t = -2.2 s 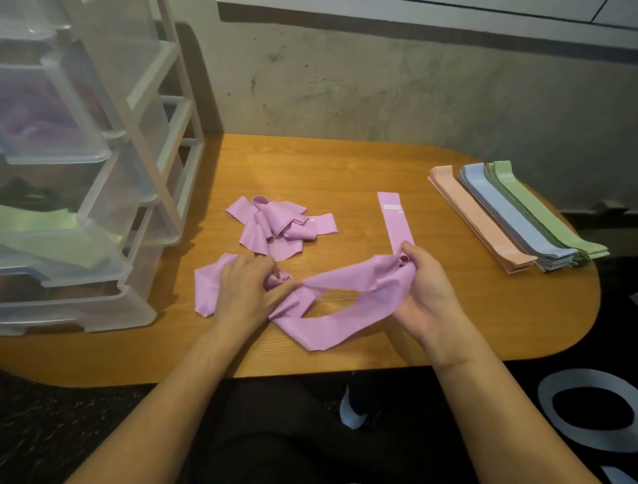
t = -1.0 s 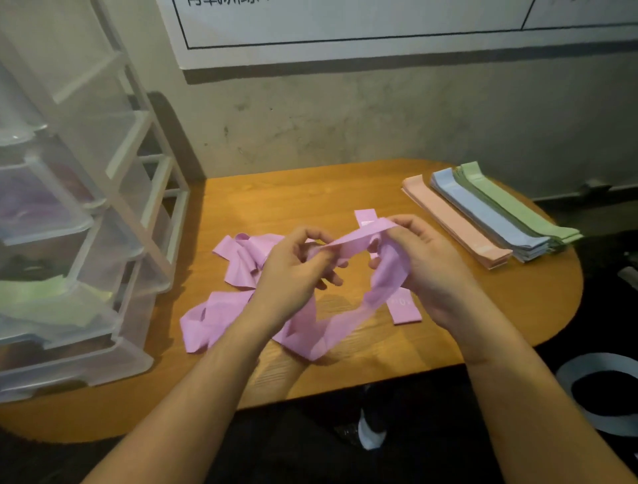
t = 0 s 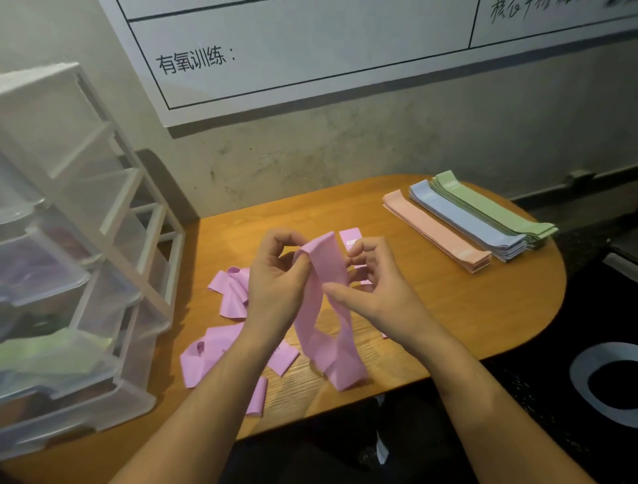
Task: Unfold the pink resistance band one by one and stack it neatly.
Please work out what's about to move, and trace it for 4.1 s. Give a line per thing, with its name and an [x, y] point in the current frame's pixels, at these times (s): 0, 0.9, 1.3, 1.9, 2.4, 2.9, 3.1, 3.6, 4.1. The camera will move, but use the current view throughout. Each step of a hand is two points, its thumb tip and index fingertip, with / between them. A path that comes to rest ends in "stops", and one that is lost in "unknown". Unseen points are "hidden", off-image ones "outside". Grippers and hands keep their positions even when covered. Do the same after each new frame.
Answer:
pink resistance band: [327, 304] [337, 332] [352, 297] [340, 260] [335, 252] [364, 299] [359, 305] [349, 301] [344, 290]
left hand: [307, 254]/[308, 247] [352, 286]/[352, 272] [351, 251]/[349, 244] [319, 205]/[334, 206] [291, 209]/[304, 207] [367, 277]/[354, 285] [366, 307]/[349, 320] [340, 299]/[325, 305] [296, 242]/[297, 248]
right hand: [323, 289]/[344, 256] [344, 251]/[349, 254] [352, 234]/[344, 230] [339, 293]/[359, 272] [382, 290]/[378, 285] [377, 267]/[376, 265] [377, 295]/[376, 276] [393, 284]/[384, 296] [398, 291]/[398, 286]

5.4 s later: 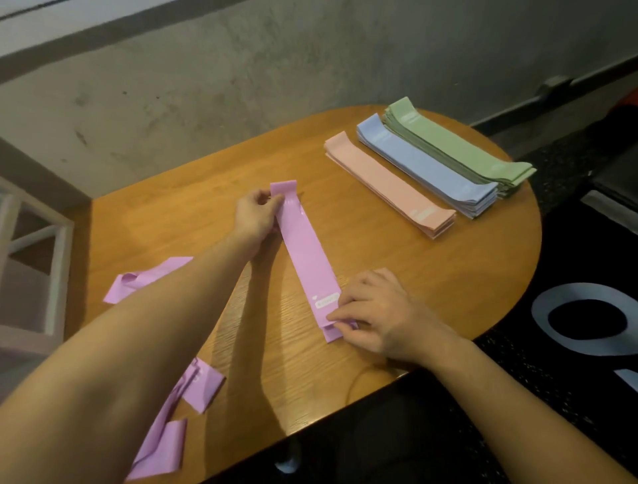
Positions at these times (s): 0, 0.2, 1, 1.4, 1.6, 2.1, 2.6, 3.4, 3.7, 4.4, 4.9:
pink resistance band: [134, 299] [134, 299] [134, 299] [134, 299] [134, 299] [134, 299] [134, 299] [134, 299] [125, 336] [171, 329] [237, 308]
left hand: [278, 196]/[279, 197] [277, 195]/[274, 193] [278, 196]/[278, 190] [275, 197]/[272, 188] [264, 204]/[264, 201] [179, 316]/[191, 306] [116, 362]/[126, 348] [147, 355]/[113, 318] [145, 356]/[112, 318] [87, 339]/[101, 317] [147, 301]/[131, 288]
right hand: [338, 327]/[331, 320] [342, 330]/[334, 320] [342, 336]/[337, 329] [340, 328]/[334, 306] [335, 313]/[331, 301] [255, 335]/[245, 329] [183, 349]/[165, 349] [143, 330]/[140, 325] [132, 343]/[110, 351] [176, 312]/[160, 302] [278, 251]/[274, 252]

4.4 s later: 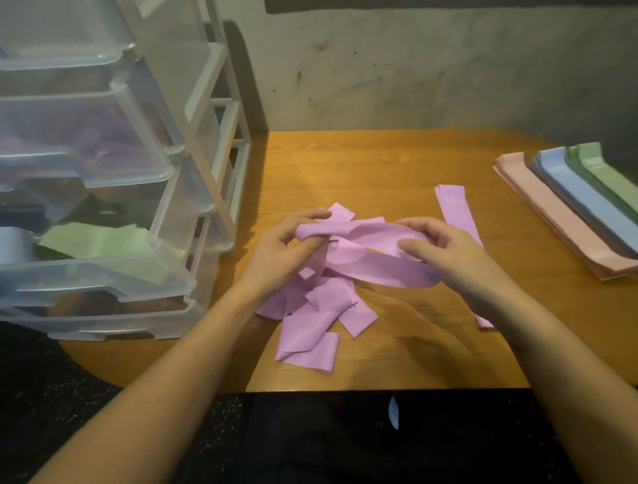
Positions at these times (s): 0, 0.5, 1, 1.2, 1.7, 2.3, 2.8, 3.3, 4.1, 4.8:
pink resistance band: [371, 255] [457, 259] [491, 294] [489, 268] [472, 262] [463, 269] [495, 306] [477, 292] [500, 212] [495, 228]
left hand: [323, 233]/[329, 221] [421, 219]/[415, 203] [470, 222]/[464, 223] [440, 209]/[443, 211] [412, 223]/[410, 227] [409, 225]/[421, 227] [502, 244]/[514, 227] [487, 221]/[523, 217] [589, 65]/[590, 96] [495, 105]/[495, 124]
right hand: [399, 241]/[390, 228] [523, 224]/[531, 222] [573, 262]/[607, 252] [586, 275]/[591, 244] [571, 275]/[570, 238] [526, 286]/[518, 279] [523, 255]/[506, 238] [515, 235]/[521, 229] [501, 231]/[487, 234] [508, 288]/[506, 260]

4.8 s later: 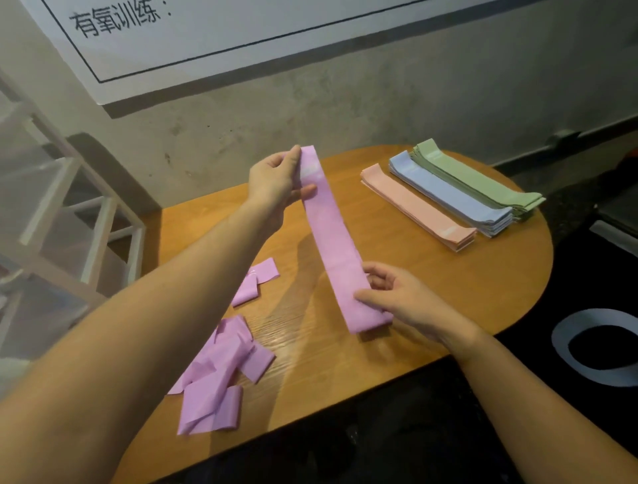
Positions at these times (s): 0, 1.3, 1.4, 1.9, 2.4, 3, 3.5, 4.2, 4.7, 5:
pink resistance band: [336, 245] [358, 256] [358, 256] [341, 308] stops
pink resistance band: [150, 324] [150, 324] [150, 324] [150, 324] [150, 324] [150, 324] [113, 310] [135, 295] [123, 311] [93, 326]
left hand: [299, 150]/[306, 163] [320, 216]/[326, 208] [321, 218]/[327, 209] [313, 209]/[311, 205] [230, 285]/[233, 278] [216, 307]/[209, 297] [223, 303]/[223, 291] [219, 309]/[217, 296] [235, 272]/[225, 256] [254, 262]/[252, 253]
right hand: [355, 293]/[348, 270] [378, 314]/[376, 315] [378, 317]/[375, 317] [362, 300]/[360, 300] [294, 312]/[286, 307] [227, 280]/[232, 272] [235, 283]/[232, 282] [265, 235]/[267, 241] [250, 236]/[276, 242] [254, 254]/[282, 247]

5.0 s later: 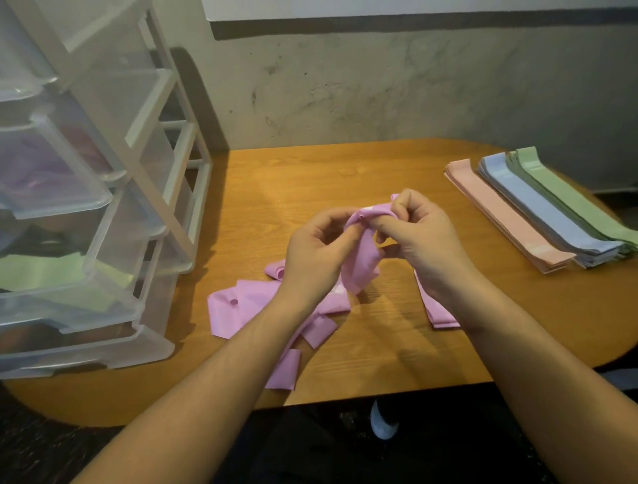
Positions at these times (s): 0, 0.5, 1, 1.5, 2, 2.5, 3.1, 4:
pink resistance band: [362, 247] [366, 242] [399, 224] [415, 249] [418, 208] [437, 221] [430, 242] [414, 261]
left hand: [358, 227]/[364, 217] [367, 204]/[369, 192] [399, 216]/[423, 187] [427, 188]/[433, 184] [414, 152]/[414, 152] [417, 171]/[415, 166] [410, 189]/[400, 178] [410, 194]/[401, 180]
right hand: [365, 218]/[406, 219] [395, 198]/[397, 198] [439, 174]/[430, 175] [444, 170]/[438, 171] [443, 204]/[441, 195] [471, 228]/[456, 248] [483, 276]/[479, 271] [456, 304]/[444, 289]

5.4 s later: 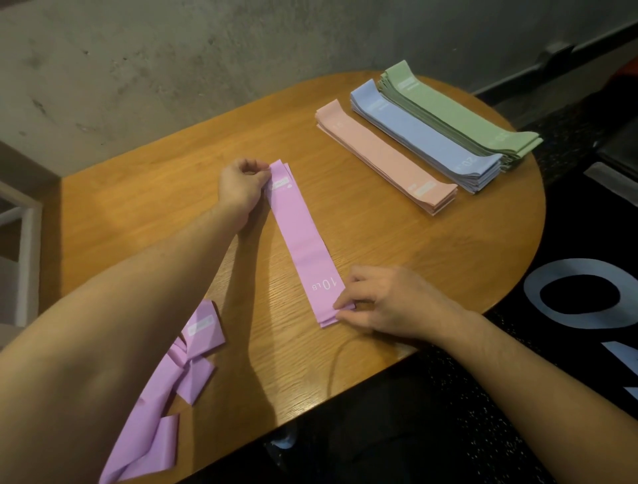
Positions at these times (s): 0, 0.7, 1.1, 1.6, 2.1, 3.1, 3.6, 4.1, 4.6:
pink resistance band: [305, 242] [304, 249] [257, 258] stops
pink resistance band: [143, 427] [143, 427] [143, 427] [143, 427] [121, 410] [147, 381] [174, 380] [211, 364] [221, 366]
left hand: [267, 171]/[267, 169] [280, 209]/[282, 208] [242, 245]/[247, 241] [108, 352]/[110, 342] [156, 404]/[129, 348] [122, 395]/[92, 412] [107, 391]/[101, 403] [152, 375]/[142, 380] [142, 380]/[147, 378]
right hand: [338, 313]/[337, 308] [334, 321]/[330, 305] [317, 299]/[303, 290] [199, 348]/[181, 349] [141, 373]/[135, 375] [182, 299]/[179, 284] [240, 302]/[230, 304] [267, 282]/[255, 298] [302, 307]/[277, 308]

